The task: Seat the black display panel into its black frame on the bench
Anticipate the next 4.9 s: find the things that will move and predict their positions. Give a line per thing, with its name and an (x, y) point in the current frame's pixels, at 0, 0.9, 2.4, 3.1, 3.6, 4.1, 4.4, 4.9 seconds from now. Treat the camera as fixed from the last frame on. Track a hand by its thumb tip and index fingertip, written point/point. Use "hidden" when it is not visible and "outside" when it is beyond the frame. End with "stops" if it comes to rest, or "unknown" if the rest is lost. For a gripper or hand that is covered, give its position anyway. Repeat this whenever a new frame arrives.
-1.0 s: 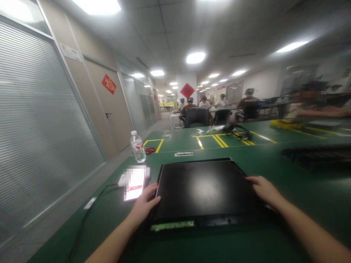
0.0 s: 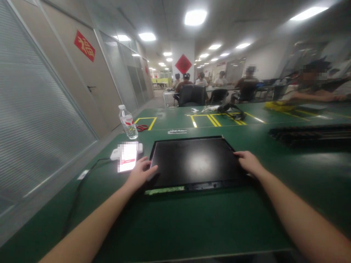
left hand: (157, 167)/(153, 165) (156, 166)/(153, 165) (158, 172)/(156, 162) (157, 186)/(164, 174) (158, 186)/(164, 176) (158, 185)/(164, 178) (159, 184)/(164, 175) (155, 169)/(153, 159)

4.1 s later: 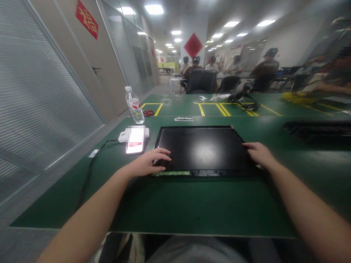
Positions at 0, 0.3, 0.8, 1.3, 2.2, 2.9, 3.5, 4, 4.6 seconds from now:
left hand: (164, 168)/(170, 162) (165, 168)/(170, 160) (161, 153)/(159, 144) (162, 154)/(158, 144) (161, 154)/(157, 144) (158, 151)/(154, 147) (156, 148)/(159, 142) (161, 146)/(154, 140) (159, 147)/(162, 140)
right hand: (249, 151)/(242, 146) (249, 152)/(242, 146) (248, 150)/(241, 146) (240, 161)/(238, 142) (241, 168)/(235, 145) (243, 147)/(240, 142) (245, 150)/(238, 146) stops

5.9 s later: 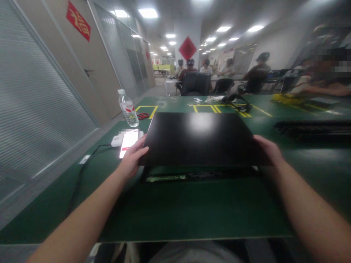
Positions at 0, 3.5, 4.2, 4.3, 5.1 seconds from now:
black display panel: (202, 136) (230, 130) (184, 136) (183, 136) (191, 145)
left hand: (151, 147)/(152, 136) (146, 142)/(150, 140) (136, 144)/(140, 133) (135, 144)/(139, 133) (149, 156)/(146, 145)

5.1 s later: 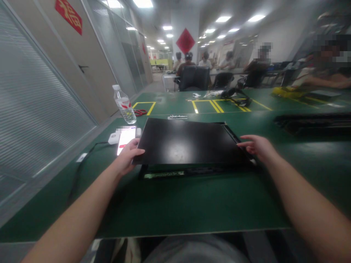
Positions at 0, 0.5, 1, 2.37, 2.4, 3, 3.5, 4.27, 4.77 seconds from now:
left hand: (147, 153)/(143, 142) (153, 155)/(150, 143) (154, 155)/(154, 144) stops

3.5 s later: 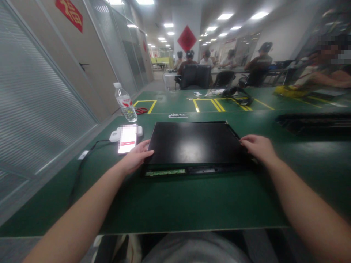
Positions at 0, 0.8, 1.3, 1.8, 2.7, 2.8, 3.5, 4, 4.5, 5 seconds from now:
left hand: (156, 153)/(156, 141) (156, 154)/(156, 141) (156, 154)/(157, 141) (155, 148)/(154, 140) (156, 154)/(154, 148) (157, 154)/(154, 148) (157, 155)/(153, 148) (157, 155)/(154, 148) (161, 160)/(160, 148) (159, 168)/(164, 152)
right hand: (242, 142)/(239, 143) (242, 142)/(239, 143) (243, 143)/(240, 143) (243, 142)/(240, 142) (245, 142)/(241, 141) (245, 142)/(241, 142) (245, 143)/(241, 142) (244, 142)/(241, 142) (242, 140)/(240, 140) (234, 160)/(229, 140)

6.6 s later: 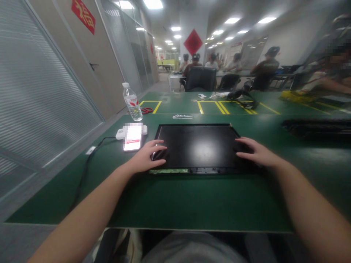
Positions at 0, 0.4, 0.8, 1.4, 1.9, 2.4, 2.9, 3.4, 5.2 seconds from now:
black display panel: (201, 145) (200, 145) (200, 146) (199, 143) (200, 143) (201, 142) (201, 142) (201, 140) (279, 126)
left hand: (164, 160)/(167, 148) (158, 151)/(154, 143) (156, 151)/(155, 148) (154, 143)/(153, 138) (160, 143)/(153, 137) (156, 141)/(162, 136) (162, 145)/(162, 137) (162, 146)/(160, 135) (168, 161)/(169, 152)
right hand: (237, 154)/(235, 142) (248, 148)/(243, 144) (247, 149)/(243, 144) (244, 149)/(241, 145) (243, 149)/(241, 145) (243, 149)/(241, 146) (243, 149)/(241, 146) (244, 146)/(242, 142) (295, 135)/(301, 137)

